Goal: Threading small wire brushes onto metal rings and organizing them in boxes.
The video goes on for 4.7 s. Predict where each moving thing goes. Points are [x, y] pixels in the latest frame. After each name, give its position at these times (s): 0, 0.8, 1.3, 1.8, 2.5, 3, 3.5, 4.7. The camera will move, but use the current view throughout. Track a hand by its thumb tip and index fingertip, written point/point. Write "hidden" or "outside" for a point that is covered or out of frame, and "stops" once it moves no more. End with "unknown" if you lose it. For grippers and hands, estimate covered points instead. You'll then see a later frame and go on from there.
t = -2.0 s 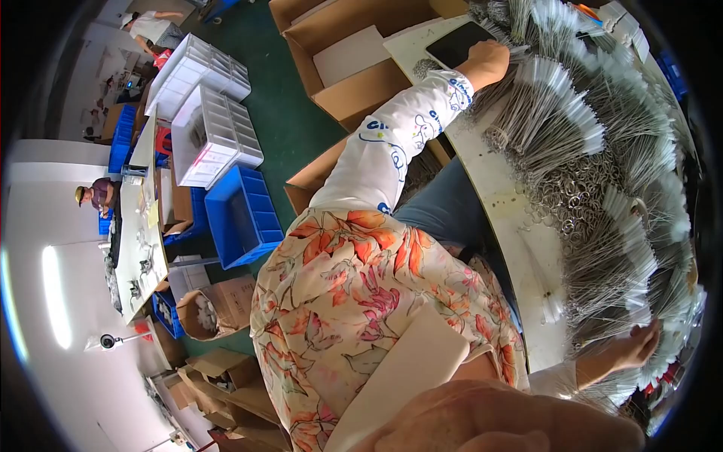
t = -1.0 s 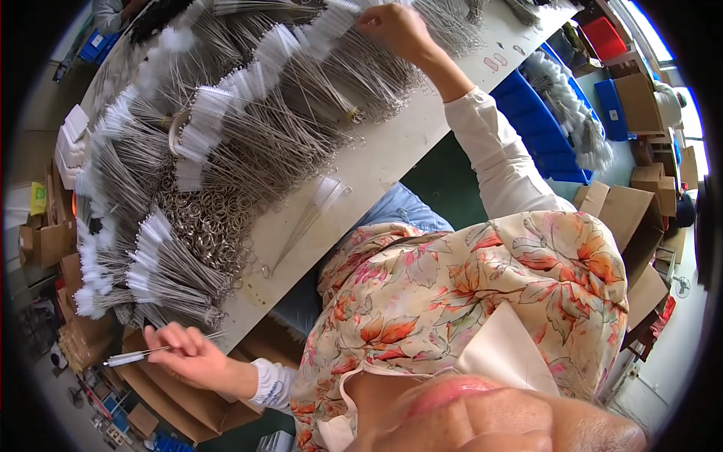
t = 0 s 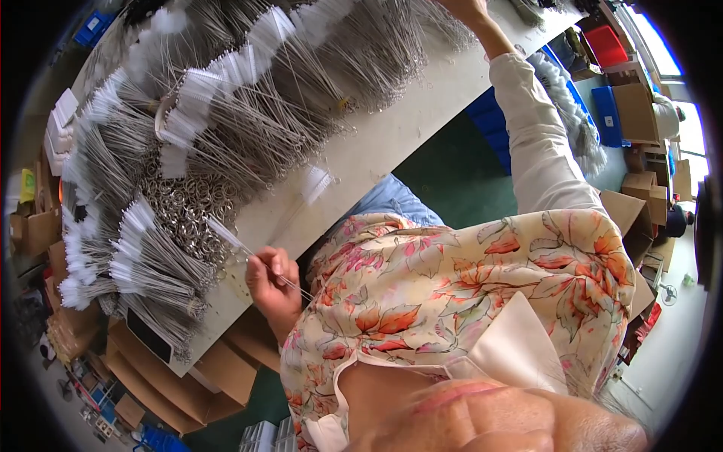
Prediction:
bunch of small wire brushes: [251, 254] [224, 259] [449, 78] [385, 211] [285, 239] [267, 271] [247, 287] [277, 413]
set of wire brushes on a metal ring: [296, 210] [296, 210] [296, 210] [296, 210] [286, 238] [268, 269] [252, 278] [276, 405]
left hand: [246, 260]/[273, 253] [217, 198]/[209, 202] [335, 209]/[317, 186] [341, 247]/[330, 240] [232, 289]/[228, 282] [230, 291]/[211, 279] [218, 292]/[192, 286] [262, 423]/[259, 418]
right hand: outside [271, 114]/[253, 127] [398, 120]/[400, 115] [344, 235]/[355, 234] [267, 271]/[263, 268] [242, 270]/[249, 272] [211, 278]/[216, 275] [253, 408]/[250, 411]

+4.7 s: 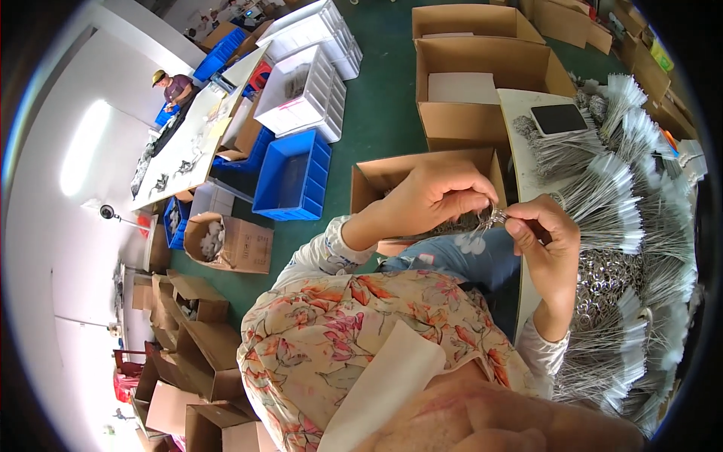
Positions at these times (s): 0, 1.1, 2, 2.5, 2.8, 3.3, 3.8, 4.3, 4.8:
bunch of small wire brushes: [481, 229] [464, 217] [465, 208] [452, 210] [451, 208] [465, 211] [502, 255] [506, 236] [501, 253]
set of wire brushes on a metal ring: [481, 229] [465, 214] [467, 206] [456, 208] [455, 206] [469, 209] [505, 252] [509, 233] [504, 250]
left hand: [485, 201]/[487, 199] [474, 165]/[487, 171] [501, 209]/[506, 194] [503, 245]/[511, 211] [497, 234]/[496, 201] [497, 232]/[489, 203] [494, 233]/[510, 207] [498, 237]/[514, 204] [499, 234]/[514, 202]
right hand: [508, 221]/[509, 214] [476, 210]/[484, 201] [506, 209]/[510, 210] [523, 222]/[520, 228] [511, 213]/[507, 219] [499, 220]/[501, 207] [505, 229]/[506, 213] [511, 224]/[508, 212] [511, 228]/[500, 210]

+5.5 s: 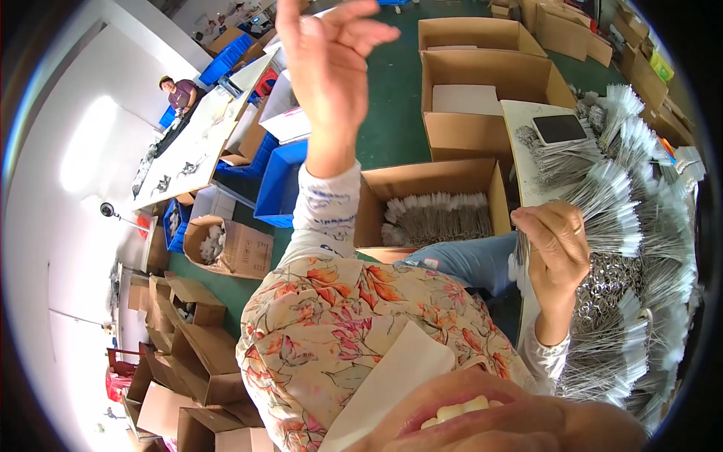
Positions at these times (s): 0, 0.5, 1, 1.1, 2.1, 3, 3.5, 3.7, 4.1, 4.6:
bunch of small wire brushes: [520, 251] [465, 242] [483, 249] [491, 247] [416, 216] hidden hidden hidden hidden hidden
set of wire brushes on a metal ring: [520, 251] [465, 242] [483, 249] [491, 247] [416, 216] hidden hidden hidden hidden hidden
bunch of small wire brushes: hidden hidden hidden hidden hidden hidden hidden [647, 193] [665, 159] [669, 204]
left hand: [322, 23]/[337, 0] [496, 237]/[531, 182] [507, 239]/[535, 197] [506, 238]/[536, 198] [455, 239]/[455, 234] [534, 164]/[546, 160] [647, 168]/[646, 168] [646, 196]/[641, 192] [661, 172]/[657, 172] [660, 222]/[657, 215]
right hand: [527, 233]/[523, 212] [513, 232]/[509, 219] [512, 230]/[510, 218] [512, 231]/[510, 218] [531, 221]/[534, 210] unknown

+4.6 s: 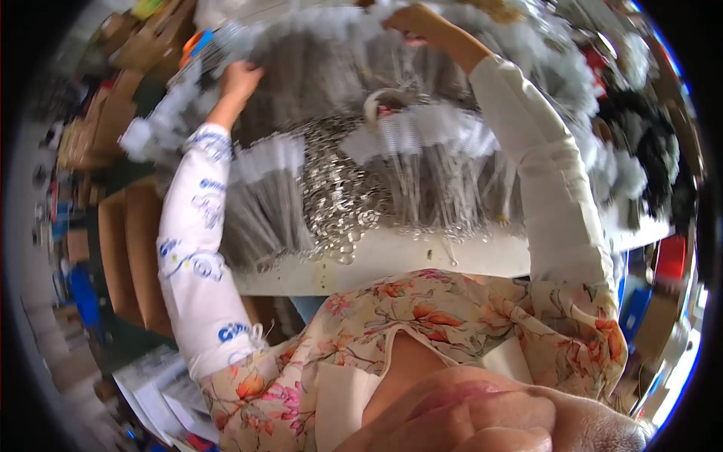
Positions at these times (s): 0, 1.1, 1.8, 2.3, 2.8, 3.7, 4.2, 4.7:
bunch of small wire brushes: [235, 62] [133, 82] [248, 368] [244, 360] [250, 348] [248, 357] [252, 363] [245, 373]
left hand: [256, 76]/[250, 78] [146, 87]/[153, 75] [257, 371]/[263, 356] [255, 363]/[263, 351] [259, 353]/[269, 340] [259, 363]/[273, 350] [278, 363]/[269, 354] [263, 369]/[264, 370]
right hand: [384, 28]/[378, 25] outside [103, 349]/[103, 351] [110, 333]/[109, 336] [144, 291]/[140, 296] [254, 259]/[241, 265] [250, 343]/[259, 349] [254, 375]/[238, 356]

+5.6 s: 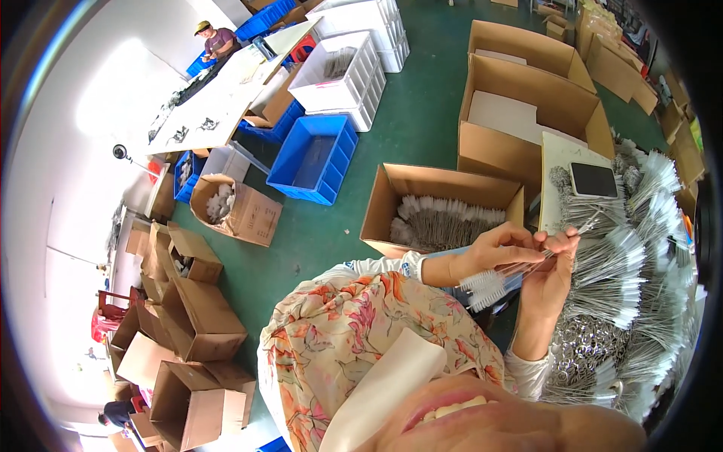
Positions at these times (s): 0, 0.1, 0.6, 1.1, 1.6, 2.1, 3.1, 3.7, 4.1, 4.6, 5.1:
bunch of small wire brushes: [522, 268] [530, 266] [544, 289] [525, 365] [503, 409] [486, 436] [528, 413] [528, 394] [524, 405] [521, 428] [499, 422]
metal ring: hidden hidden hidden hidden [561, 360] [552, 343] [549, 368] [560, 374] [555, 379] [546, 410] [530, 379]
left hand: [525, 266]/[532, 248] [522, 262]/[529, 245] [493, 233]/[526, 193] [498, 321]/[510, 302] [510, 384]/[525, 385] [543, 340]/[545, 334] [539, 358]/[557, 361] [549, 364]/[570, 367] [547, 370]/[564, 374] [548, 403]/[562, 410] [560, 348]/[564, 348]
right hand: [579, 243]/[569, 232] [590, 248]/[580, 238] [502, 267]/[498, 255] [505, 328]/[503, 322] [516, 387]/[504, 379] [504, 400]/[507, 400] [519, 369]/[529, 367] [557, 380]/[552, 371] [558, 390]/[551, 382] [536, 424]/[537, 419] [521, 386]/[524, 386]

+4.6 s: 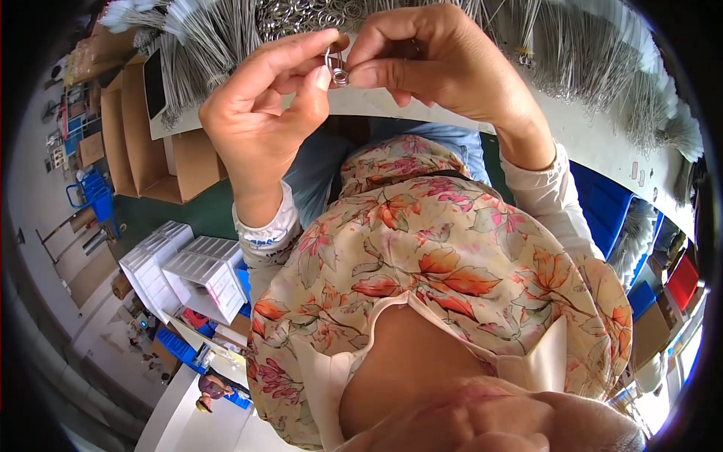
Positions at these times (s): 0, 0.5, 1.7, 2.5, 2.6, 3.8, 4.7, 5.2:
bunch of small wire brushes: [395, 90] [449, 89] [437, 90] stops
metal ring: [334, 64] [357, 72] [355, 88] stops
bunch of small wire brushes: hidden hidden hidden [155, 53] [151, 60] outside [341, 70] [580, 164]
left hand: [321, 69]/[319, 33] [296, 53]/[302, 40] [178, 63]/[174, 65] [176, 53]/[177, 58] [173, 53]/[174, 59] [276, 1]/outside [283, 69]/[281, 39] [352, 87]/[342, 79]

